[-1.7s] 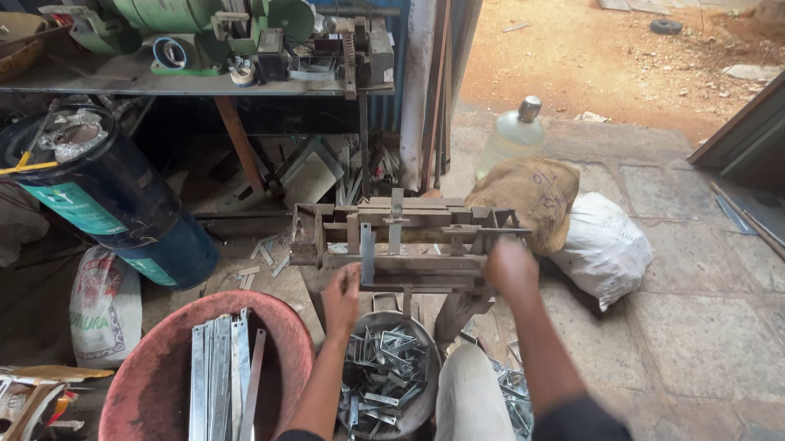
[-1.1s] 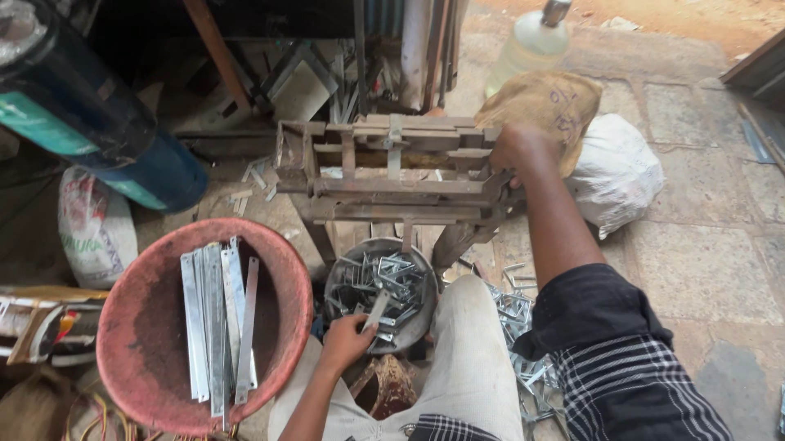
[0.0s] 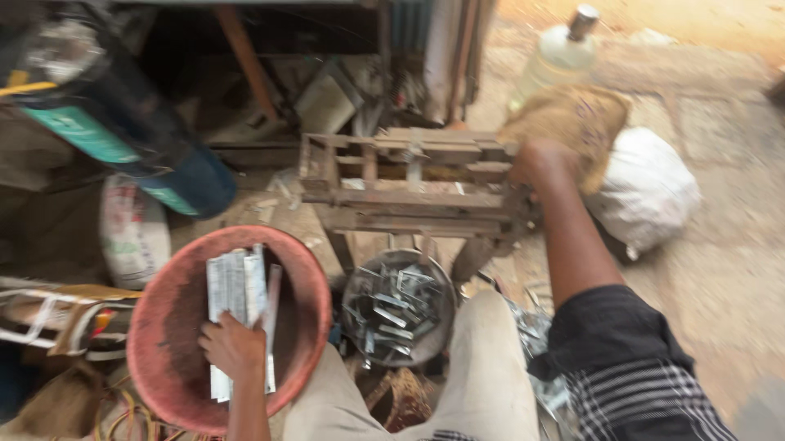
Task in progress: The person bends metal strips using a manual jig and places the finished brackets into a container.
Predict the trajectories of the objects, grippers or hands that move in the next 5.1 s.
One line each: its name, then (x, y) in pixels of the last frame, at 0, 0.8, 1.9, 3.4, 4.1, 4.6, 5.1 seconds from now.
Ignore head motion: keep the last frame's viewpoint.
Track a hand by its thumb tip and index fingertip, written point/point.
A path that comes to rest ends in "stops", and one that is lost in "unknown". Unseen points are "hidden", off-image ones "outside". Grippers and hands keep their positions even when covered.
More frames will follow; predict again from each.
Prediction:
metal bending jig lever: (522, 184) (520, 191) (517, 193) (526, 205) (520, 192) (517, 194) (514, 234)
galvanized metal strip: hidden (243, 301) (384, 278) (383, 210) (384, 267) (384, 204) (384, 204)
left hand: (256, 319)/(228, 318) (229, 338)/(228, 334) (385, 302)/(379, 283) (377, 242)/(372, 219) (382, 287)/(392, 294) (385, 224)/(393, 244) (368, 223)/(388, 245)
right hand: (516, 181)/(527, 188) (516, 182)/(526, 186) (520, 181)/(525, 190) (513, 208)/(523, 201) (517, 185)/(524, 189) (518, 184)/(524, 188) (508, 240)/(521, 228)

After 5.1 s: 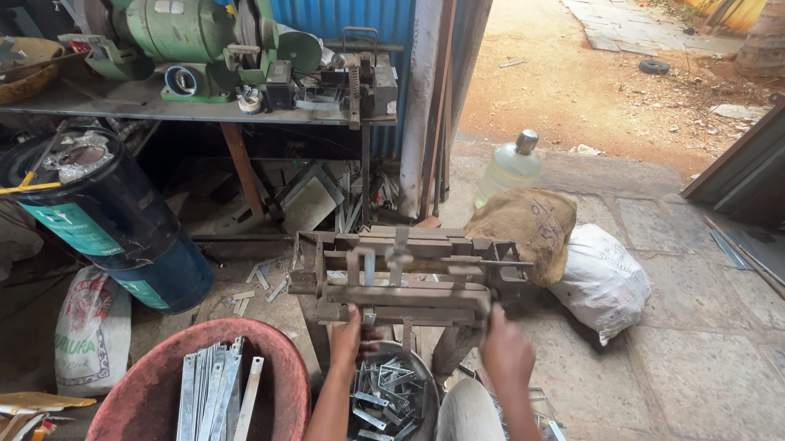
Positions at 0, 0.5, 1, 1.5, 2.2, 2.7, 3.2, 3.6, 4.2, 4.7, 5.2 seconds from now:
metal bending jig lever: (491, 316) (494, 283) (492, 277) (494, 275) (495, 279) (493, 276) (492, 278) (491, 278) (488, 279) (487, 327) (498, 306)
galvanized metal strip: (369, 288) (368, 286) (377, 396) (366, 382) hidden hidden hidden hidden hidden hidden hidden
galvanized metal strip: hidden hidden hidden hidden hidden (216, 423) (310, 376) (358, 375) (371, 318) (368, 328) (366, 309)
left hand: (353, 306)/(372, 329) (371, 305)/(371, 305) (372, 417)/(369, 421) (379, 407)/(379, 385) (250, 432)/(221, 423) outside (307, 416)/(303, 394) (360, 382)/(360, 371) (370, 320)/(378, 325) (347, 328)/(351, 333) (352, 339)/(347, 319)
right hand: (485, 323)/(496, 311) (486, 285)/(495, 283) (487, 269)/(495, 276) (491, 269)/(498, 275) (492, 268)/(502, 278) (490, 269)/(500, 274) (490, 267)/(498, 274) (491, 270)/(498, 275) (489, 266)/(494, 271) (481, 340)/(491, 335) (485, 305)/(495, 303)

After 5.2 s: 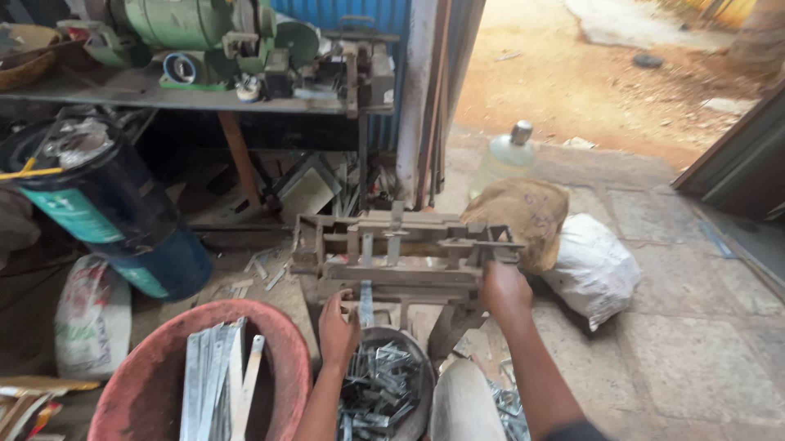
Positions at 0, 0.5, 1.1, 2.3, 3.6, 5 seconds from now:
metal bending jig lever: (492, 282) (483, 257) (484, 257) (491, 283) (488, 250) (486, 253)
galvanized metal strip: (367, 284) (330, 332) (373, 324) (364, 267) (364, 389) hidden
left hand: (353, 312)/(348, 294) (341, 335)/(338, 335) (373, 337)/(381, 345) (362, 291)/(368, 305) (368, 406)/(362, 399) (236, 405)/(203, 411)
right hand: (480, 281)/(489, 279) (479, 249)/(489, 258) (485, 245)/(491, 250) (478, 274)/(491, 277) (485, 241)/(493, 247) (486, 243)/(495, 250)

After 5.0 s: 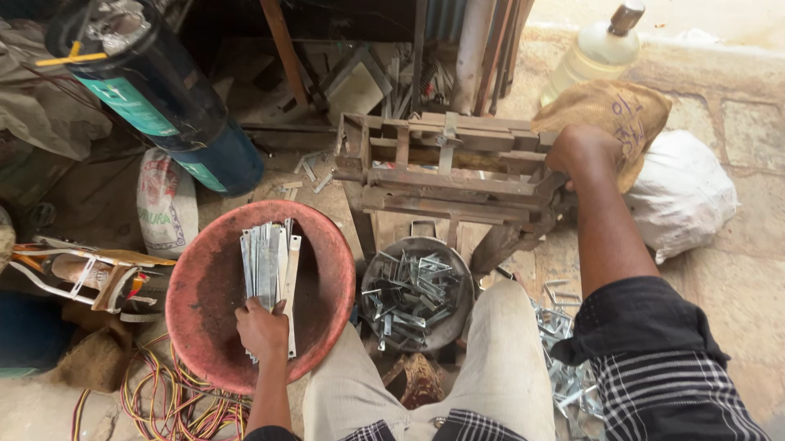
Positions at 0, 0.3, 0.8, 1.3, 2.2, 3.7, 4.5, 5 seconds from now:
galvanized metal strip: (269, 288) (267, 298) (286, 279) (392, 272) (410, 214) (380, 268) (408, 209) (413, 193)
left hand: (283, 302)/(254, 303) (268, 301)/(261, 304) (298, 283)/(288, 262) (396, 272)/(399, 262) (413, 217)/(420, 221) (384, 269)/(389, 265) (410, 225)/(416, 233) (411, 218)/(416, 226)

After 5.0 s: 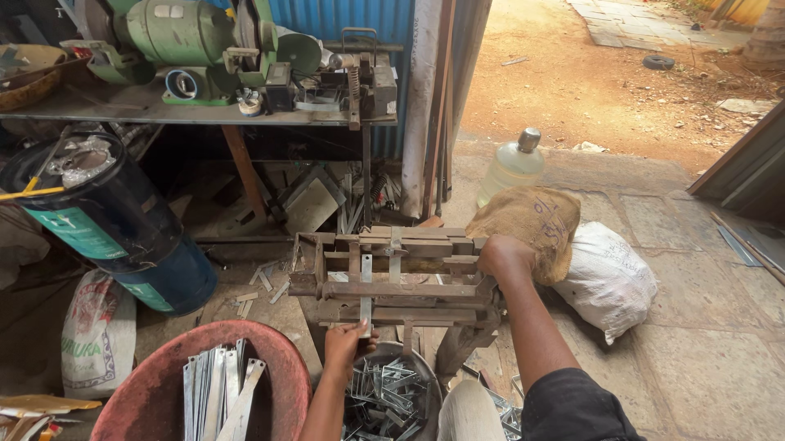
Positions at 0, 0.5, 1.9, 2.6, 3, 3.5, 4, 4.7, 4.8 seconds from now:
galvanized metal strip: (365, 295) (367, 288) (367, 279) (413, 411) (421, 405) (416, 386) hidden hidden hidden
galvanized metal strip: (240, 403) (240, 403) (240, 403) (240, 403) (240, 403) (240, 403) (219, 430) (218, 403) (278, 391)
left hand: (365, 320)/(371, 327) (367, 312)/(370, 324) (365, 298)/(363, 299) (414, 428)/(403, 419) (426, 418)/(421, 417) (415, 434)/(397, 412) (259, 394)/(237, 388) (229, 424)/(225, 411) (290, 404)/(281, 384)
right hand: (490, 264)/(496, 256) (490, 264)/(496, 255) (487, 258)/(500, 254) (493, 248)/(497, 241) (489, 245)/(494, 243) (489, 247)/(495, 242) (485, 253)/(492, 247) (493, 252)/(497, 245) (495, 250)/(499, 245)

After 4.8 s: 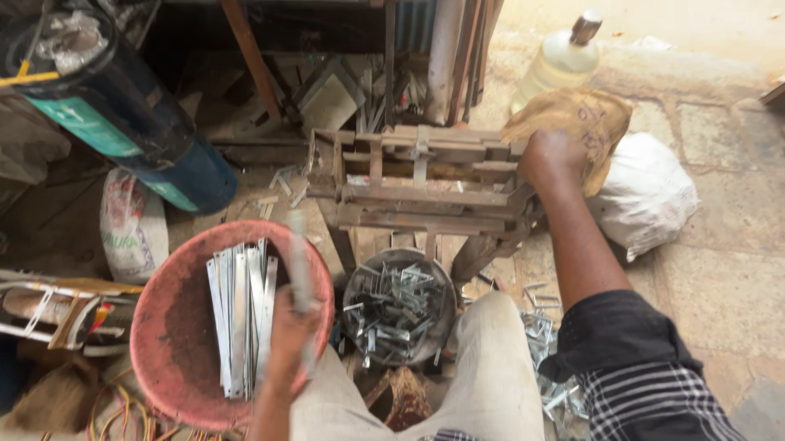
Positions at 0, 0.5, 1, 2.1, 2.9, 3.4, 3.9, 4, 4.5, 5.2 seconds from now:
metal bending jig lever: (527, 185) (528, 190) (525, 188) (522, 230) (523, 192) (523, 191) (527, 190) (526, 189) (525, 188) (527, 221)
galvanized metal strip: (302, 292) (376, 290) (386, 272) (388, 230) (376, 200) (354, 267) (388, 254) (386, 245) (390, 206) (392, 198)
left hand: (313, 303)/(304, 285) (380, 294)/(382, 277) (389, 269)/(392, 256) (386, 229)/(397, 235) (389, 227)/(379, 227) (370, 281)/(377, 276) (389, 267)/(398, 273) (386, 253)/(397, 261) (393, 224)/(401, 236) (377, 218)/(392, 235)
right hand: (535, 159)/(540, 154) (537, 160)/(540, 156) (535, 159)/(536, 156) (511, 243)/(524, 229) (521, 182)/(530, 189) (525, 176)/(532, 179) (528, 180)/(535, 187) (528, 180)/(536, 186) (527, 180)/(535, 188) (517, 212)/(531, 214)

